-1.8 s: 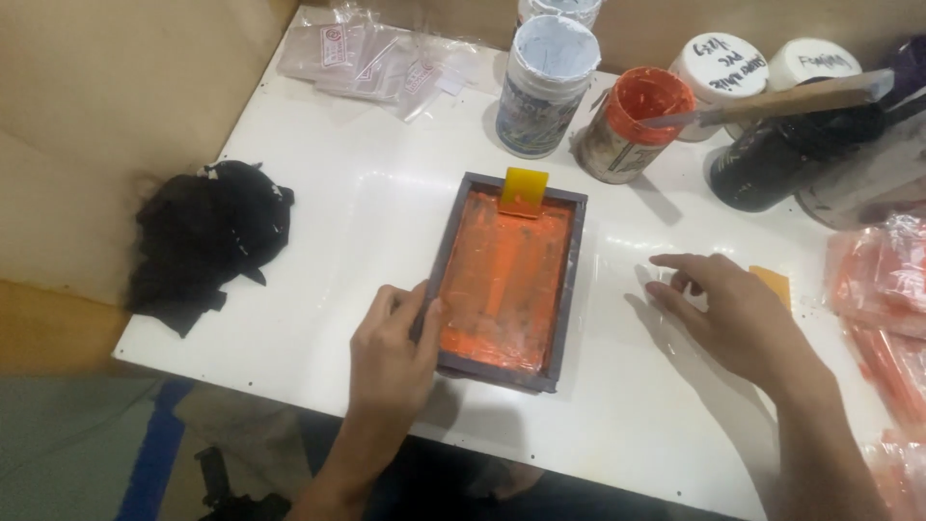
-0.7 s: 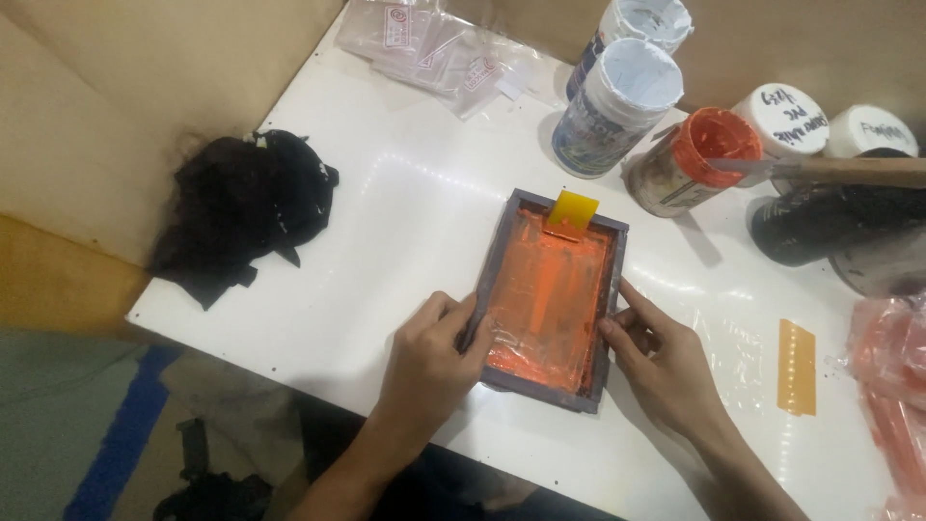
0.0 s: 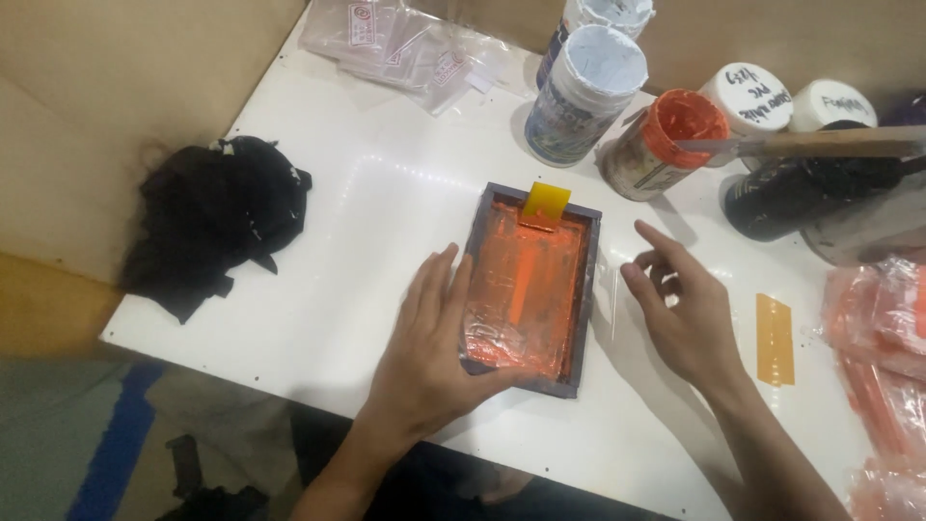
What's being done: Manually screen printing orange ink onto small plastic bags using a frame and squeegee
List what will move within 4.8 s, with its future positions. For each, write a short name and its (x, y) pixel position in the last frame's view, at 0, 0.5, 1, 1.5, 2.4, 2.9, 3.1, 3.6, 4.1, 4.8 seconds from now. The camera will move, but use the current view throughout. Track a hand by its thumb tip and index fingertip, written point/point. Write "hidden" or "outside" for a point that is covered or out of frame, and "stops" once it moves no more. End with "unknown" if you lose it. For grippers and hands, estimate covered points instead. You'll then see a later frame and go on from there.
small yellow squeegee: (544, 205) (547, 211) (542, 228) (535, 299) (531, 250) (556, 282) (554, 288) (525, 303) (520, 331) (556, 239)
left hand: (531, 381)/(464, 258) (534, 399)/(470, 266) (543, 399)/(468, 262) (540, 391)/(467, 260) stops
right hand: (628, 269)/(637, 223) (550, 217)/(556, 202) (542, 239)/(535, 224) (543, 314)/(514, 295) (542, 265)/(525, 244) (575, 299)/(556, 277) (563, 308)/(551, 283) (533, 316)/(516, 301) (522, 342)/(517, 329) (559, 250)/(555, 236)

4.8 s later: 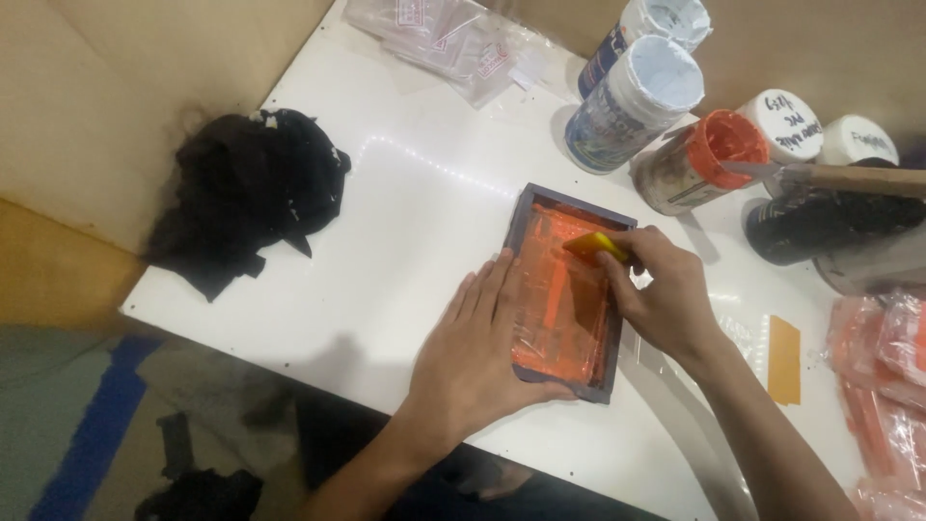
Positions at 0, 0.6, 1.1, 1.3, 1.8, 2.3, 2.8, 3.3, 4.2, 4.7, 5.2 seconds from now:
screen printing frame with orange ink: (564, 292) (564, 291) (567, 293) (566, 292) (571, 297) (572, 295) (580, 296) (490, 236) (647, 323) (644, 320) (639, 320)
small yellow squeegee: (595, 245) (556, 357) (566, 248) (550, 321) (580, 206) (587, 204) (587, 204) (587, 204) (587, 204) (587, 204) (646, 236)
left hand: (578, 398)/(516, 259) (575, 395)/(518, 257) (578, 398)/(517, 260) (579, 395)/(522, 261) (583, 400)/(521, 264) (541, 314)/(505, 269) (527, 298)/(508, 279) (428, 251)/(406, 233) (605, 326)/(579, 312) (623, 339)/(572, 286) (637, 413)/(604, 285)
right hand: (604, 257)/(601, 243) (566, 377)/(546, 347) (584, 263)/(572, 249) (565, 337)/(551, 320) (593, 217)/(583, 190) (684, 264)/(664, 232) (675, 271)/(659, 242) (693, 266)/(666, 243) (704, 314)/(708, 288) (694, 308)/(705, 284) (654, 247)/(654, 238)

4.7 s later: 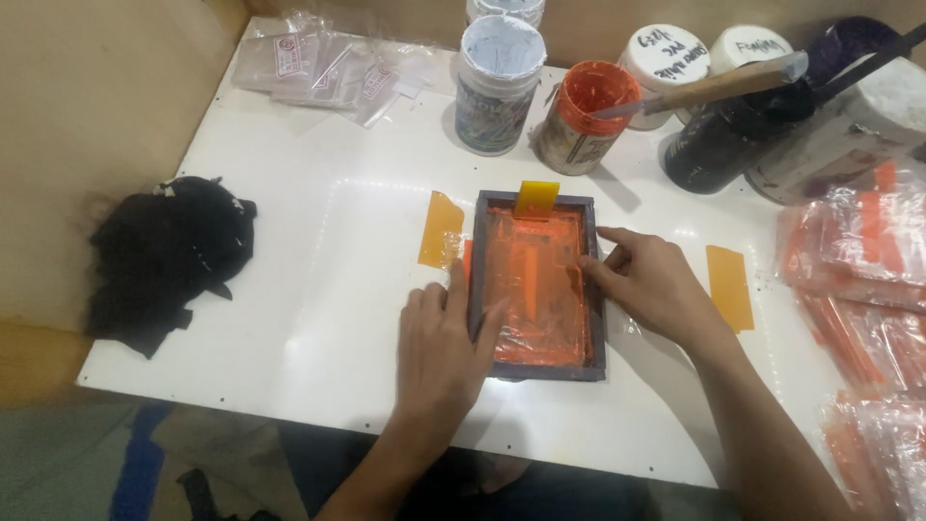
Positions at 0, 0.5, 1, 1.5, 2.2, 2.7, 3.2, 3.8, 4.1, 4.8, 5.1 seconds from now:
screen printing frame with orange ink: (537, 285) (525, 286) (501, 279) (499, 279) (500, 281) (495, 279) (497, 280) (506, 284) (501, 285) (528, 285) (537, 285)
small yellow squeegee: (535, 200) (536, 204) (531, 239) (532, 259) (545, 247) (540, 272) (540, 305) (533, 205) stops
left hand: (508, 308)/(461, 269) (567, 377)/(474, 262) (561, 368)/(470, 264) (557, 368)/(470, 265) (560, 369)/(469, 268) (555, 366)/(471, 266) (556, 372)/(473, 271) (572, 375)/(465, 267) (504, 332)/(449, 253) (432, 315)/(444, 288) (428, 312)/(442, 290)
right hand: (581, 262)/(600, 235) (536, 213)/(537, 204) (540, 249)/(530, 237) (547, 274)/(530, 254) (551, 259)/(538, 243) (552, 287)/(538, 265) (552, 316)/(540, 298) (554, 200)/(543, 149) (568, 276)/(593, 225) (585, 290)/(595, 261) (592, 282)/(591, 267)

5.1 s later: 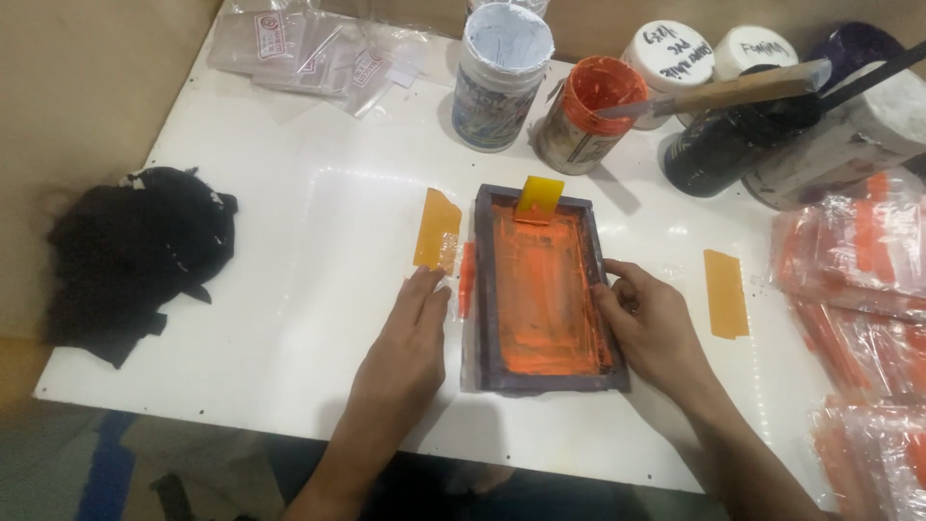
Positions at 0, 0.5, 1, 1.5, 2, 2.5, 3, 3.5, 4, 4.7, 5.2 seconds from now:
screen printing frame with orange ink: (547, 289) (637, 261) (564, 299) (567, 296) (566, 294) (575, 293) stops
small yellow squeegee: (538, 198) (538, 198) (538, 198) (538, 198) (538, 198) (601, 228) (574, 282) (572, 264) (589, 273) (563, 267) (606, 288)
left hand: (430, 316)/(445, 293) (419, 309)/(419, 297) (421, 309)/(420, 292) (422, 312)/(425, 285) (542, 358)/(514, 296) (607, 378)/(522, 284) (618, 393)/(524, 283) stops
right hand: (599, 286)/(597, 270) (705, 263)/(707, 244) (631, 296)/(634, 275) (631, 293)/(632, 273) (616, 250)/(620, 201) (605, 238)/(602, 227) (594, 296)/(579, 274) (588, 278)/(576, 256) (611, 291)/(595, 267) (578, 280)/(563, 258) (625, 311)/(610, 284)

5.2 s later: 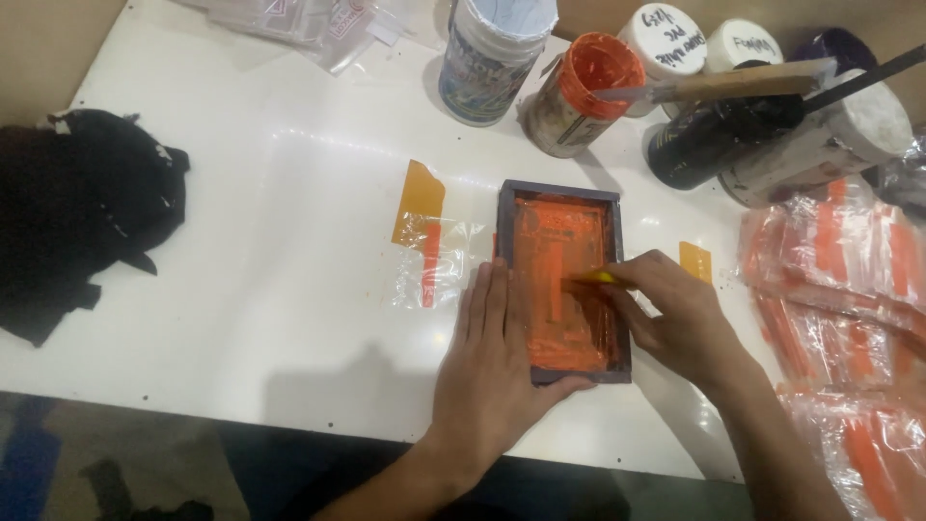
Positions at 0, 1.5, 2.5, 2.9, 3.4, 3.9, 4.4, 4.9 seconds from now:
screen printing frame with orange ink: (563, 281) (560, 284) (562, 286) (663, 272) (606, 284) (588, 290) stops
small yellow squeegee: (592, 276) (556, 195) (593, 201) (593, 201) (593, 201) (593, 201) (593, 201) (612, 238)
left hand: (596, 388)/(514, 270) (595, 384)/(509, 272) (396, 306)/(400, 262) (379, 296)/(381, 269) (378, 296)/(373, 249) (381, 291)/(367, 242) (610, 387)/(550, 280) (609, 386)/(550, 282)
right hand: (607, 300)/(595, 273) (576, 199)/(568, 147) (620, 319)/(619, 310) (702, 324)/(699, 319) (659, 323)/(660, 313) (647, 322)/(648, 312) (654, 264)/(684, 216) (637, 249)/(634, 232)

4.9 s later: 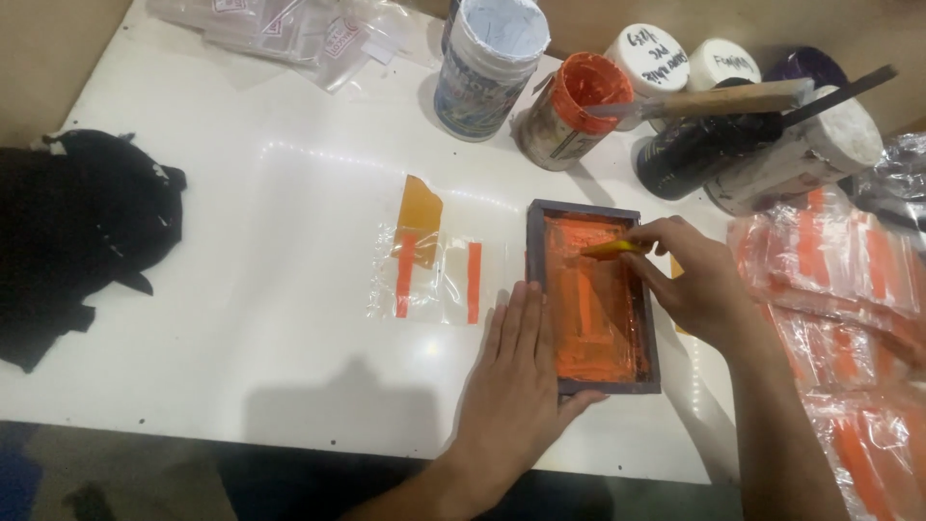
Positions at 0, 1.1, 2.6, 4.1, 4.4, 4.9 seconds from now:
small yellow squeegee: (609, 249) (595, 247) (612, 310) (601, 353) (610, 282) (599, 340)
right hand: (631, 259)/(627, 242) (609, 259)/(597, 244) (632, 330)/(615, 308) (616, 366)/(602, 351) (628, 298)/(611, 277) (614, 358)/(605, 338)

